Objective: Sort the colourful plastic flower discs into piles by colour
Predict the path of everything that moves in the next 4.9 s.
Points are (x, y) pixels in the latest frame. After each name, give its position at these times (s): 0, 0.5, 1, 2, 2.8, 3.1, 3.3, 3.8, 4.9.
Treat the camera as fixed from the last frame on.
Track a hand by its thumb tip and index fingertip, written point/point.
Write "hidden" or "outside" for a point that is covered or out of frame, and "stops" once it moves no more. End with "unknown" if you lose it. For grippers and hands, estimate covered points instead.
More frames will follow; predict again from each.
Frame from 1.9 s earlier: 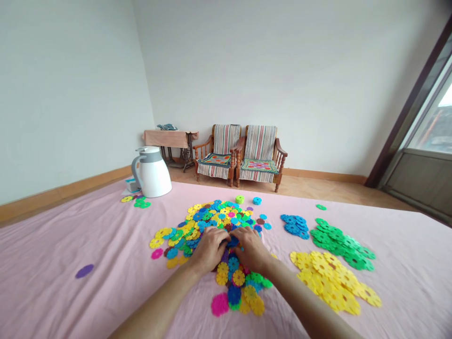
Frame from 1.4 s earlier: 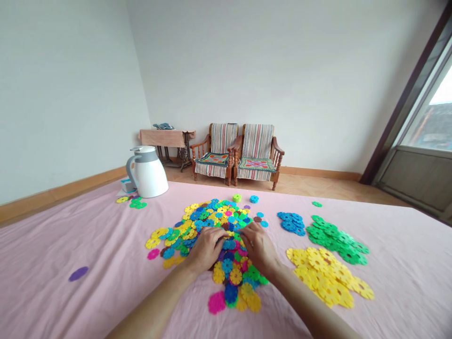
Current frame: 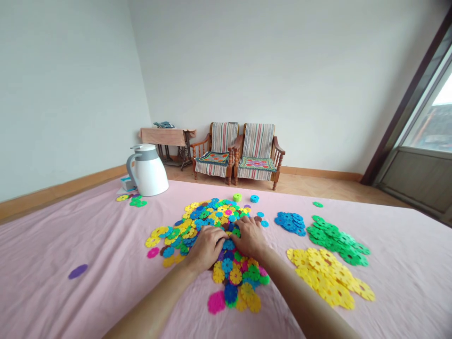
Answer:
blue flower disc: hidden hidden (231, 237) (283, 221) hidden hidden hidden hidden hidden
yellow flower disc: hidden hidden hidden hidden (225, 235) (246, 236) (266, 237) hidden hidden
left hand: (225, 239)/(230, 242) (217, 229)/(222, 232) (215, 230)/(221, 231) (217, 230)/(222, 233) (216, 230)/(222, 232) (216, 230)/(221, 233) (216, 231)/(220, 233) (221, 234)/(225, 237) (221, 236)/(224, 234)
right hand: (232, 235)/(235, 228) (235, 243)/(234, 234) (227, 240)/(233, 234) (281, 222)/(278, 218) (226, 237)/(227, 237) (241, 229)/(236, 234) (269, 229)/(265, 235) (272, 250)/(267, 241) (257, 254)/(249, 255)

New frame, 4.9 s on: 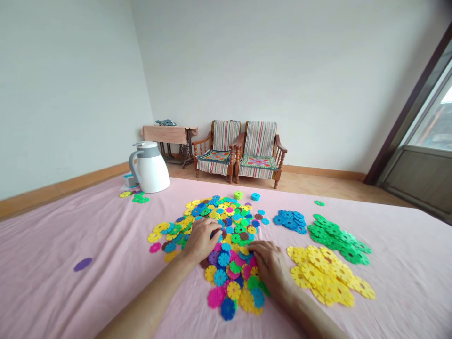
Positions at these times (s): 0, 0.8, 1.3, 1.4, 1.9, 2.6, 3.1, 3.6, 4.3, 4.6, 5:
green flower disc: hidden (245, 235) (313, 228) (326, 231) hidden hidden hidden hidden hidden hidden hidden
green flower disc: hidden hidden hidden hidden hidden (236, 225) (296, 223) hidden hidden hidden hidden
left hand: (222, 232)/(225, 230) (230, 242)/(236, 235) (229, 241)/(234, 235) (229, 241)/(235, 235) (229, 242)/(232, 236) (225, 237)/(228, 236) (222, 235)/(228, 237) (223, 235)/(228, 236) (182, 217)/(175, 219) (191, 224)/(182, 226) (213, 221)/(212, 215)
right hand: (258, 251)/(249, 251) (247, 240)/(248, 236) (318, 225)/(315, 225) (334, 228)/(330, 226) (279, 226)/(275, 226) (236, 228)/(240, 223) (301, 221)/(302, 224) (323, 225)/(320, 226) (260, 242)/(258, 250) stops

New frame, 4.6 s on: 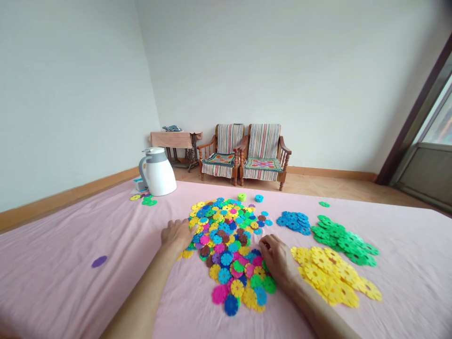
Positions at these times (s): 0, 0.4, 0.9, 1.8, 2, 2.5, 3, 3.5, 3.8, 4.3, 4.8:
yellow flower disc: hidden hidden (260, 243) (260, 243) (260, 243) (267, 253) (271, 245) hidden hidden hidden hidden
green flower disc: hidden hidden hidden hidden hidden (226, 242) (229, 242) (229, 242) (239, 243) (299, 229) hidden
left hand: (196, 224)/(188, 227) (217, 222)/(216, 217) (227, 239)/(227, 235) (229, 241)/(234, 235) (228, 240)/(232, 238) (228, 245)/(229, 242) (232, 248)/(235, 243) (230, 244)/(235, 243) (240, 244)/(244, 242) (233, 235)/(236, 232) (231, 236)/(239, 231)
right hand: (263, 243)/(261, 250) (263, 244)/(261, 250) (263, 244)/(261, 250) (264, 238)/(261, 244) (265, 237)/(262, 242) (265, 255)/(261, 248) (270, 244)/(264, 249) (313, 243)/(320, 252) (260, 250)/(253, 244) (301, 230)/(300, 230) (275, 236)/(270, 233)

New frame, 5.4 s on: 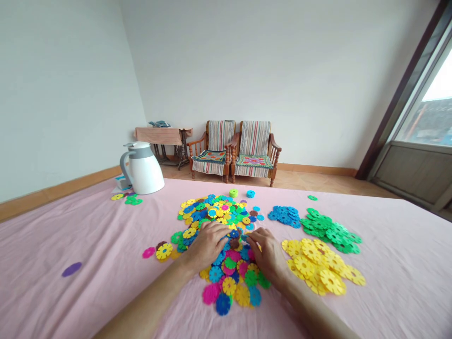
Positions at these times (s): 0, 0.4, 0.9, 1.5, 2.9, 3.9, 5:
light blue flower disc: hidden (239, 245) (235, 237) (235, 234) (249, 192) stops
left hand: (230, 239)/(236, 232) (240, 256)/(244, 232) (240, 246)/(241, 228) (237, 242)/(237, 223) (224, 238)/(234, 230) (213, 225)/(220, 222) (214, 237)/(224, 240)
right hand: (248, 237)/(245, 245) (243, 240)/(241, 238) (245, 251)/(237, 231) (239, 253)/(234, 235) (249, 192)/(253, 190) (229, 245)/(222, 243) (257, 235)/(250, 235)

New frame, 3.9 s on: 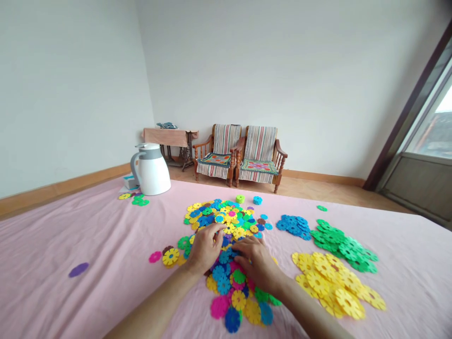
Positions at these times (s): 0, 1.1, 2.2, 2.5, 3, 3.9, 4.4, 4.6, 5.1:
yellow flower disc: hidden hidden hidden (246, 245) (297, 241) hidden hidden hidden hidden
yellow flower disc: hidden hidden hidden hidden hidden (247, 246) (298, 243) hidden hidden
left hand: (222, 232)/(229, 229) (222, 245)/(233, 248) (236, 237)/(245, 237) (241, 240)/(244, 243) (227, 235)/(235, 227) (248, 246)/(251, 234) (236, 237)/(240, 229) (235, 237)/(240, 231) outside/(289, 302)
right hand: (239, 255)/(230, 251) (267, 245)/(260, 245) (248, 264)/(244, 258) (254, 251)/(250, 246) (301, 236)/(298, 242) (258, 253)/(255, 249) (300, 241)/(297, 248) (313, 240)/(311, 245) (273, 245)/(269, 253)

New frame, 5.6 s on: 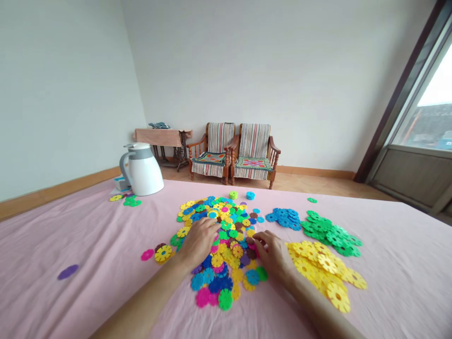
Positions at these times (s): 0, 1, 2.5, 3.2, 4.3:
left hand: (217, 233)/(225, 229) (175, 240)/(182, 235) (209, 239)/(209, 229) (206, 241)/(202, 239) (203, 254)/(209, 241)
right hand: (257, 241)/(251, 243) (255, 243)/(248, 243) (256, 245)/(247, 244) (255, 244)/(246, 244) (329, 221)/(333, 217)

